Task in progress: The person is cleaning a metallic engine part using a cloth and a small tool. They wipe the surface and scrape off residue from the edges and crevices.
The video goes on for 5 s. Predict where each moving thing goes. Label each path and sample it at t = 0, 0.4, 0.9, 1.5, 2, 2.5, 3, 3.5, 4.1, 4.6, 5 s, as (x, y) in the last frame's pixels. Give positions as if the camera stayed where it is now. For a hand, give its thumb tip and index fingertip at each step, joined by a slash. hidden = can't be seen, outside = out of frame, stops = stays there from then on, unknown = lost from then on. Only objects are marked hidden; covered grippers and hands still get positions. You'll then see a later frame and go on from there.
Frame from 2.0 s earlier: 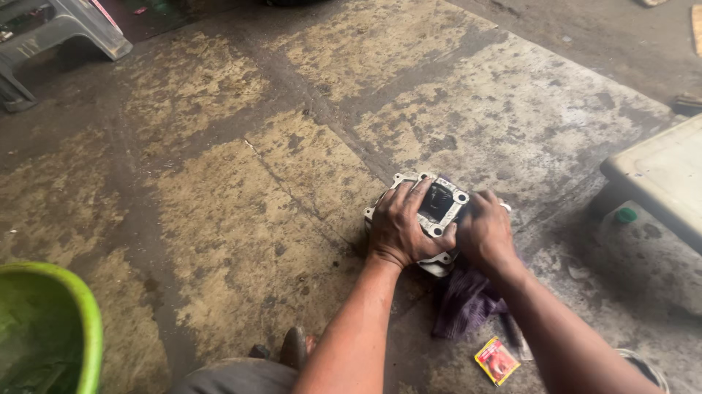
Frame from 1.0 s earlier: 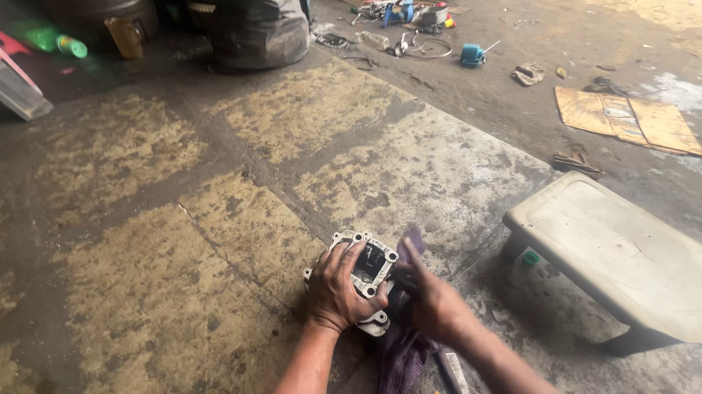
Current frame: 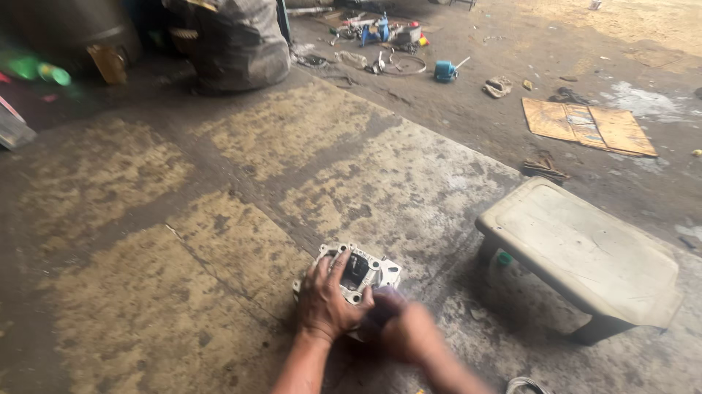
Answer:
metal engine cylinder head: (355, 282) (348, 284) (351, 280) (353, 287) (355, 289) (362, 302) (351, 287) (354, 282) stops
purple cloth: (380, 312) (390, 263) (370, 328) (421, 335) (477, 301) stops
flat metal scraper blade: (438, 377) (438, 377) (438, 377) (438, 377) (438, 377) (440, 391) (419, 297) (392, 297) (390, 309) (388, 318) (402, 287)
left hand: (367, 286)/(344, 248) (372, 288)/(340, 250) (371, 291)/(342, 250) (367, 295)/(339, 253) (373, 290)/(345, 243) (399, 254)/(377, 219) (361, 301)/(320, 264) stops
right hand: (392, 322)/(373, 295) (389, 282)/(384, 248) (383, 339)/(370, 329) (436, 295)/(440, 291) (438, 357)/(451, 345) (424, 360)/(434, 363) (411, 293)/(413, 301) (396, 300)/(399, 311) (384, 317)/(386, 331) (386, 317)/(387, 317) (400, 296)/(397, 303)

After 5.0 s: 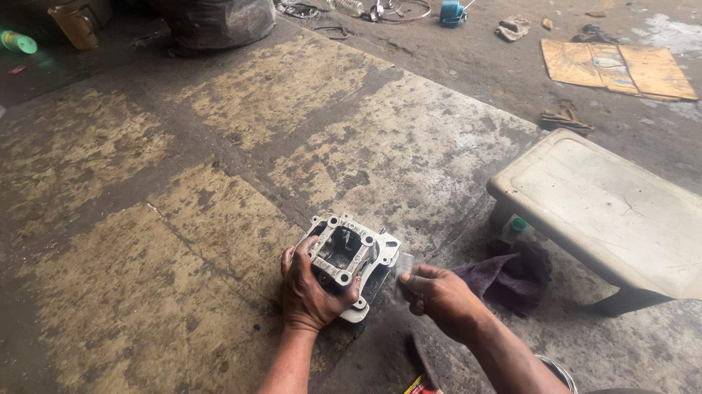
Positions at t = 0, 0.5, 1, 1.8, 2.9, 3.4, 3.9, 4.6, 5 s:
flat metal scraper blade: (404, 268) (391, 283) (383, 284) (394, 277) (379, 296) (367, 300) (363, 304) (373, 298) (372, 293)
right hand: (402, 277)/(399, 284) (401, 293)/(395, 283) (390, 293)/(395, 320) (396, 275)/(393, 290) (382, 297)/(382, 306) (369, 299)/(368, 306) (364, 295)/(358, 306) (372, 292)/(374, 295) (372, 302)/(378, 313)

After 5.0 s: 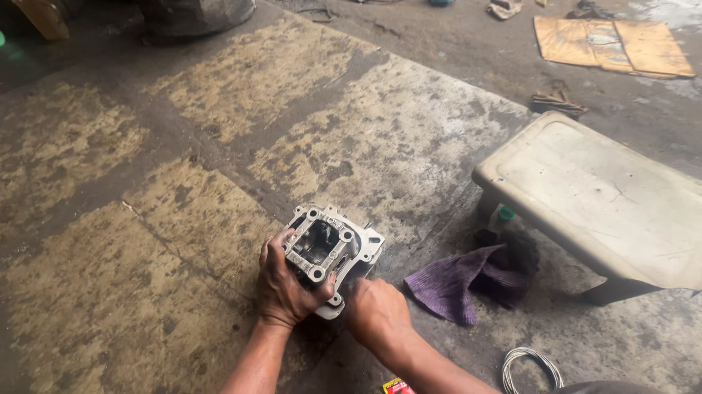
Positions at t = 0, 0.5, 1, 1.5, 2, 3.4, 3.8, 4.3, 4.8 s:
flat metal scraper blade: (353, 287) (353, 285) (349, 299) (357, 298) (357, 296) (364, 278) (357, 289) (371, 268) (363, 285)
right hand: (355, 296)/(362, 306) (359, 290)/(362, 296) (350, 298)/(358, 307) (365, 303)/(370, 312) (358, 297)/(370, 310) (373, 291)/(371, 286) (363, 299)/(366, 292) (379, 289)/(381, 282) (368, 297)/(369, 299)

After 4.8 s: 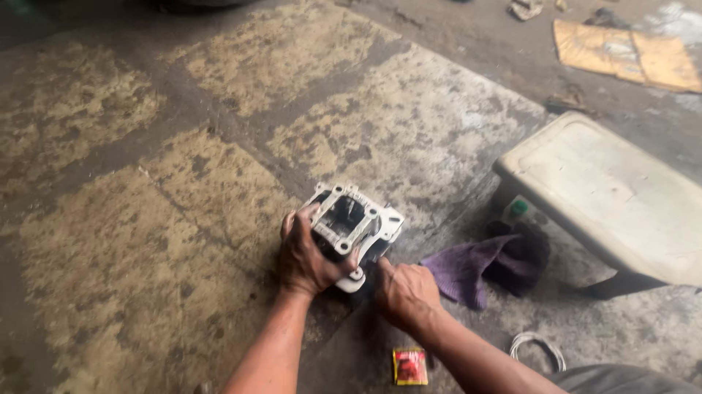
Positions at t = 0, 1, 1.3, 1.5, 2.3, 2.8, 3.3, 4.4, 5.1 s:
flat metal scraper blade: (378, 263) (397, 260) (394, 244) (386, 252) (393, 246) (390, 245) (377, 261) (395, 249) (378, 273)
right hand: (383, 274)/(383, 276) (404, 269)/(407, 265) (403, 256)/(402, 256) (387, 260)/(385, 258) (401, 257)/(401, 254) (391, 257)/(393, 251) (383, 270)/(382, 273) (401, 259)/(401, 263) (382, 276)/(367, 264)

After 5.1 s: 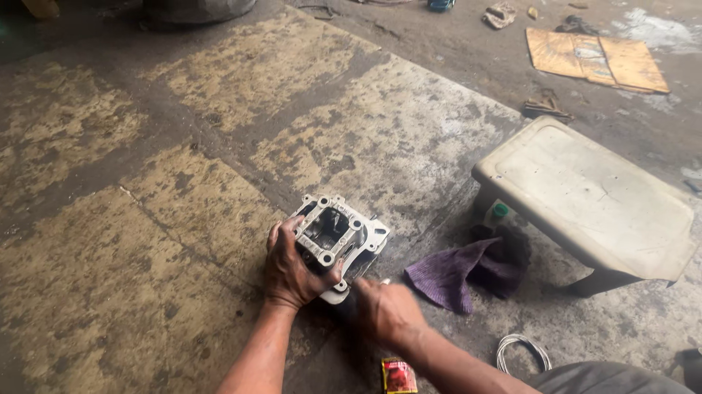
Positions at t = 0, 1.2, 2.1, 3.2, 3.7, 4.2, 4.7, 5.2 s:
flat metal scraper blade: (364, 283) (366, 280) (379, 278) (365, 290) (377, 275) (375, 276) (374, 266) (369, 276)
right hand: (369, 286)/(353, 275) (371, 297)/(366, 286) (380, 283)/(381, 298) (375, 309)/(370, 291) (374, 286)/(370, 283) (375, 299)/(369, 279) (374, 289)/(372, 279) (368, 294)/(367, 287)

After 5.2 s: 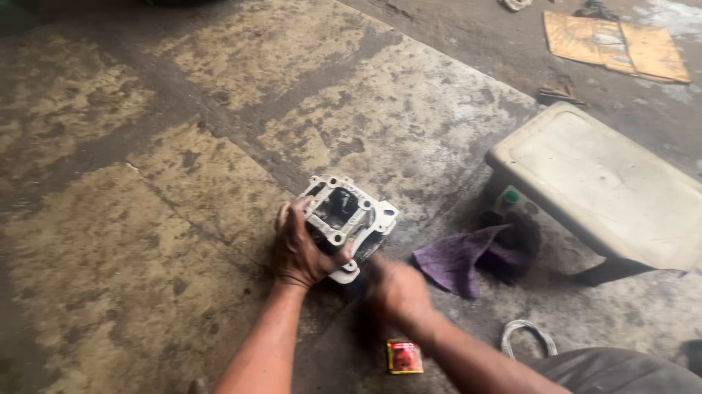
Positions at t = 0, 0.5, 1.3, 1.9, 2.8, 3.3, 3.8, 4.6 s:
metal engine cylinder head: (346, 223) (341, 228) (347, 222) (351, 222) (338, 209) (328, 212) (326, 210) (323, 215)
flat metal scraper blade: (375, 262) (388, 253) (370, 262) (411, 226) (389, 211) (390, 188) (395, 180) (366, 207)
left hand: (350, 245)/(309, 202) (344, 246)/(304, 203) (353, 236)/(308, 198) (345, 205)/(301, 184) (317, 192)/(292, 184) (303, 190)/(287, 184) (296, 194)/(288, 185) (298, 191)/(291, 179)
right hand: (374, 279)/(373, 272) (391, 261)/(388, 263) (365, 278)/(371, 272) (432, 225)/(421, 221) (406, 200)/(399, 187) (393, 196)/(372, 196) (381, 199)/(360, 202) (376, 217)/(342, 217)

